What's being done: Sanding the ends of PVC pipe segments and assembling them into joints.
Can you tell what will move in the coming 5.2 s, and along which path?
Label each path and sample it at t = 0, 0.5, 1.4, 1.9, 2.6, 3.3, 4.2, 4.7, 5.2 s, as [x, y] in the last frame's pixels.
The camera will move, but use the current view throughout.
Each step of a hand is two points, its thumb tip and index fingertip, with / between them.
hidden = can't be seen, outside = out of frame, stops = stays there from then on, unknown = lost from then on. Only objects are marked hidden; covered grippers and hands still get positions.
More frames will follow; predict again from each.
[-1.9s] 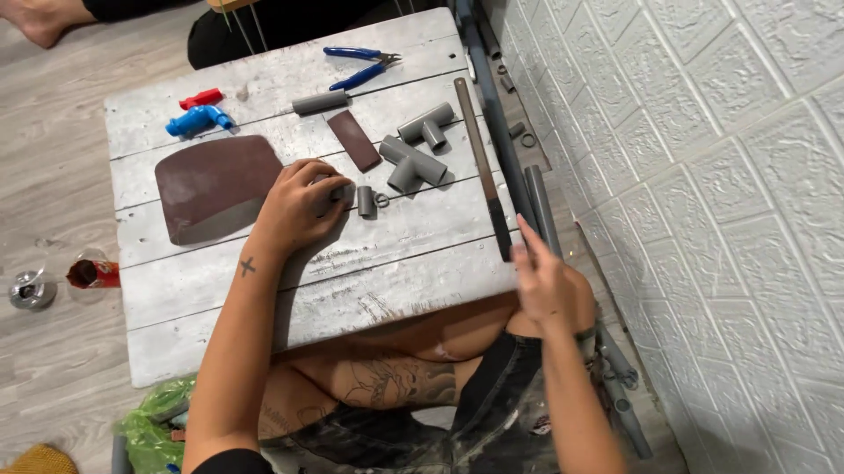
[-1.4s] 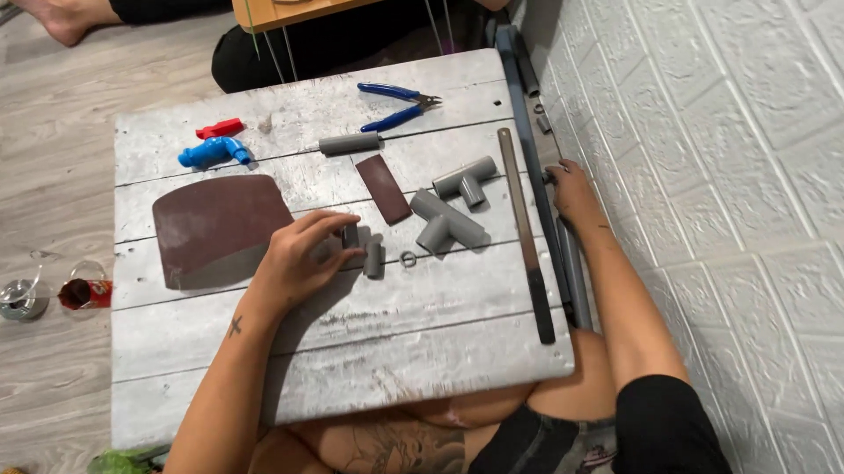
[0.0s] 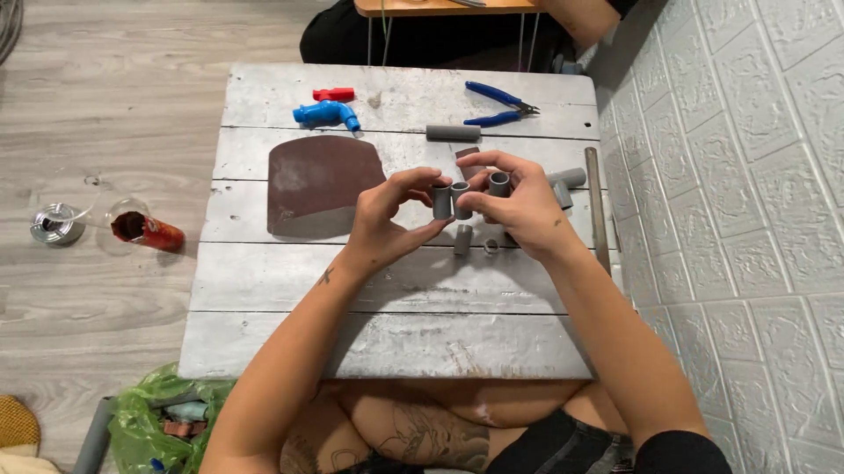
small brown sandpaper strip: [467, 157] [467, 157] [467, 157] [467, 157] [467, 157] [467, 157] [486, 181] [491, 165] [482, 182]
gray PVC pipe segment: [498, 186] [504, 199] [491, 195] [477, 202] [482, 209] [491, 211] [447, 196] [445, 201] [451, 182]
short gray PVC pipe segment: [440, 201] [453, 211] [445, 197] [445, 201] [448, 199] [459, 214] stops
short gray PVC pipe segment: [460, 200] [472, 209] [460, 194] [461, 199] [463, 196] hidden [482, 214] stops
left hand: [450, 215]/[440, 167] [456, 218]/[456, 172] [445, 217]/[443, 164] [450, 207]/[437, 153] [452, 207]/[445, 157] [466, 214]/[475, 168] [446, 198]/[459, 177] [425, 207]/[434, 191] [447, 190]/[454, 172]
right hand: [454, 200]/[462, 161] [472, 206]/[473, 179] [473, 220]/[476, 173] [471, 212]/[486, 167] [472, 214]/[487, 177] [474, 220]/[484, 194] [488, 193]/[510, 191] [496, 183]/[509, 184] [483, 200]/[484, 154]

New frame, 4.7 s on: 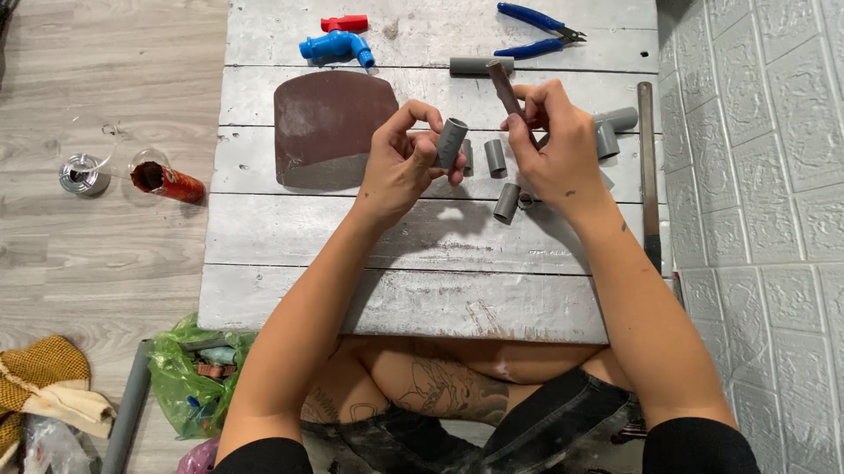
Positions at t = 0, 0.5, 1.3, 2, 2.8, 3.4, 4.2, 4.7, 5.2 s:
small brown sandpaper strip: [508, 96] [498, 117] [522, 96] [512, 106] [516, 101] [519, 90] [522, 85] [514, 80] [515, 79]
gray PVC pipe segment: [450, 142] [459, 119] [498, 96] [488, 91] [500, 113] [500, 104] [492, 90] [476, 79] [478, 83]
left hand: [424, 150]/[439, 130] [453, 129]/[462, 106] [494, 99]/[501, 85] [497, 103]/[496, 76] [504, 126]/[512, 96] [508, 119]/[512, 85] [493, 98]/[503, 73] [484, 90]/[488, 61] [488, 94]/[490, 67]
right hand: [513, 118]/[529, 117] [497, 139]/[497, 80] [518, 120]/[525, 51] [508, 138]/[516, 66] [521, 137]/[518, 69] [519, 129]/[531, 57] [527, 125]/[537, 59] [528, 113]/[503, 80] [528, 108]/[503, 88]

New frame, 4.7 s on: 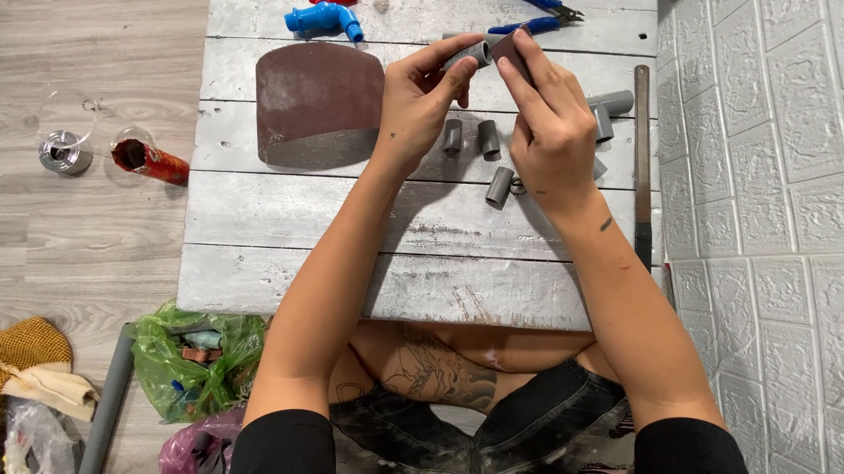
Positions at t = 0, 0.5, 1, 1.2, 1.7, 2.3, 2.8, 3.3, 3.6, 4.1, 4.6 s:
small brown sandpaper strip: [509, 58] [510, 56] [526, 45] [503, 56] [512, 56] [513, 78] [507, 85] [498, 71] [478, 65] [500, 62] [506, 80]
gray PVC pipe segment: [470, 57] [472, 61] [476, 60] [483, 66] [464, 46] [486, 72] [485, 78] [479, 72] [443, 39] [448, 46] [477, 72]
left hand: [478, 69]/[483, 39] [483, 73]/[485, 45] [476, 70]/[484, 46] [487, 76]/[491, 52] [456, 54]/[470, 37] [499, 93]/[498, 51] [492, 96]/[496, 60] [491, 92]/[493, 55] [456, 56]/[452, 20] [461, 68]/[459, 27] [487, 94]/[487, 52]
right hand: [524, 95]/[498, 58] [523, 89]/[498, 67] [544, 97]/[527, 35] [516, 109]/[515, 39] [524, 109]/[518, 38] [512, 115]/[521, 37] [506, 113]/[512, 36] [499, 111]/[515, 40] [502, 119]/[490, 49] [499, 118]/[477, 59] [502, 109]/[520, 27]

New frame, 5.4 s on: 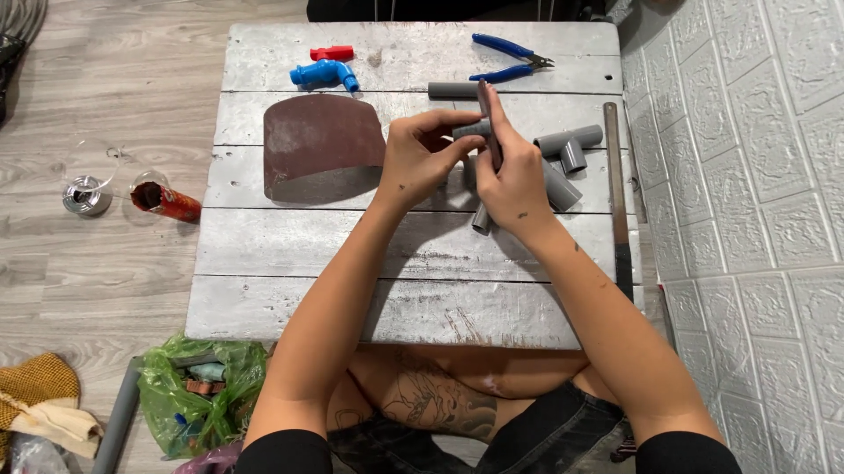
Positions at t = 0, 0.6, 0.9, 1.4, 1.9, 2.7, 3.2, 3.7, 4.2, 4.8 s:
small brown sandpaper strip: [489, 124] [476, 100] [473, 120] [470, 95] [489, 93] [463, 112] [506, 79] [509, 93] [491, 120] [489, 121]
gray PVC pipe segment: [471, 132] [458, 112] [447, 99] [453, 112] [450, 109] [449, 126] [467, 128] [459, 122] [464, 113] [468, 113]
left hand: [478, 146]/[479, 118] [471, 124]/[467, 99] [460, 114]/[457, 82] [469, 123]/[466, 100] [450, 116]/[454, 93] [468, 126]/[472, 102] [473, 147]/[475, 116] [462, 125]/[471, 110] [477, 124]/[472, 99] [475, 125]/[476, 98]
right hand: [488, 156]/[492, 84] [486, 150]/[486, 86] [478, 150]/[478, 87] [492, 145]/[482, 83] [510, 126]/[494, 74] [498, 140]/[469, 110] [523, 125]/[506, 70] [514, 131]/[515, 74] [484, 149]/[498, 86] [482, 152]/[498, 87]

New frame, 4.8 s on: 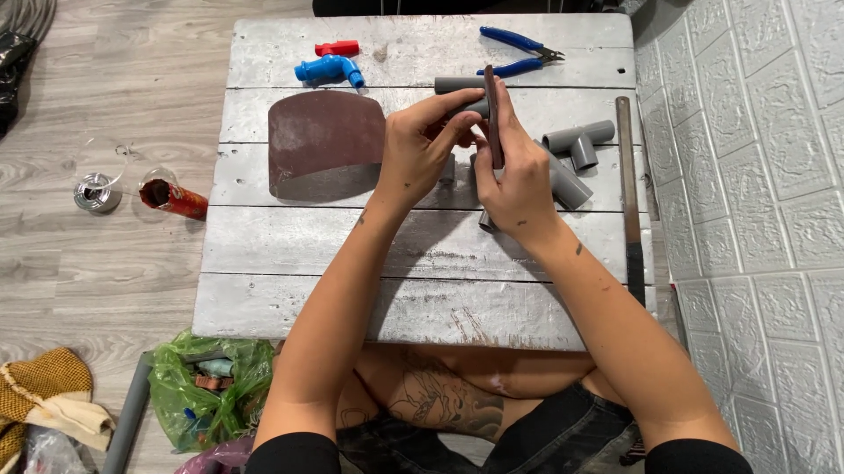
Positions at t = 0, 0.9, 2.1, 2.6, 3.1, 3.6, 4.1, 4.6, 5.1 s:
small brown sandpaper strip: [493, 116] [494, 117] [500, 100] [506, 108] [499, 113] [497, 106] [496, 109] [491, 122] [488, 116]
gray PVC pipe segment: [472, 108] [473, 112] [489, 135] [481, 118] [475, 106] [473, 106] stops
left hand: [479, 120]/[480, 92] [482, 126]/[479, 95] [498, 147]/[504, 121] [488, 127]/[492, 106] [473, 106]/[485, 93] [488, 126]/[487, 84] [484, 128]/[487, 97] [478, 125]/[481, 99] [478, 123]/[481, 98]
right hand: [487, 148]/[502, 81] [491, 150]/[501, 81] [500, 134]/[515, 68] [511, 140]/[518, 76] [501, 147]/[507, 85] [499, 147]/[502, 85] [498, 149]/[500, 89] [494, 151]/[496, 92] [486, 149]/[496, 90]

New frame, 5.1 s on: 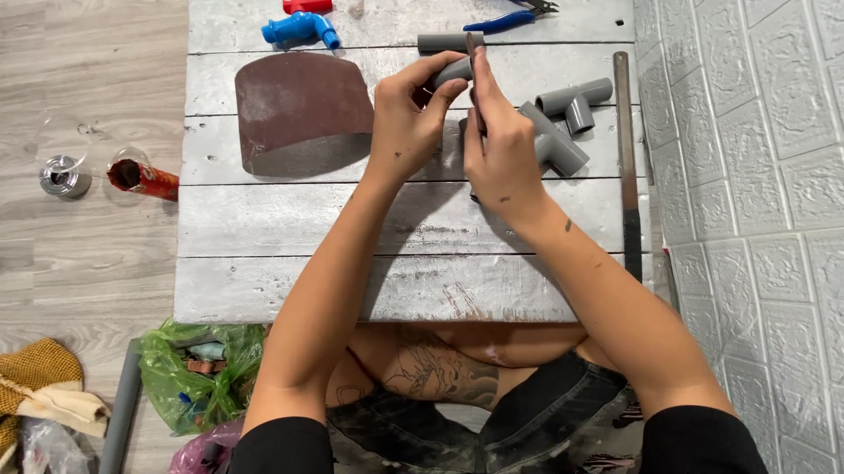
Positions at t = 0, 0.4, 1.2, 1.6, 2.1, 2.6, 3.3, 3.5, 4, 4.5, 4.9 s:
small brown sandpaper strip: [473, 79] [475, 72] [481, 74] [483, 71] [481, 75] [478, 70] [474, 63] [476, 65] [495, 63] [464, 74] [470, 74]
gray PVC pipe segment: [452, 74] [460, 78] [464, 78] [471, 85] [468, 87] [464, 78] [456, 70] [459, 72] [477, 88] [436, 58] [441, 59]
left hand: [462, 87]/[465, 59] [465, 92]/[469, 64] [470, 93]/[473, 64] [475, 103]/[484, 71] [471, 104]/[480, 71] [469, 96]/[475, 61] [464, 86]/[466, 55] [466, 86]/[469, 57] [484, 108]/[488, 68] [448, 69]/[447, 43] [453, 71]/[454, 43]
right hand: [473, 116]/[481, 48] [485, 108]/[479, 48] [489, 109]/[485, 49] [494, 111]/[483, 46] [492, 111]/[484, 44] [490, 108]/[480, 44] [483, 106]/[480, 44] [486, 106]/[482, 43] [503, 102]/[502, 30] [473, 119]/[468, 52] [479, 115]/[476, 45]

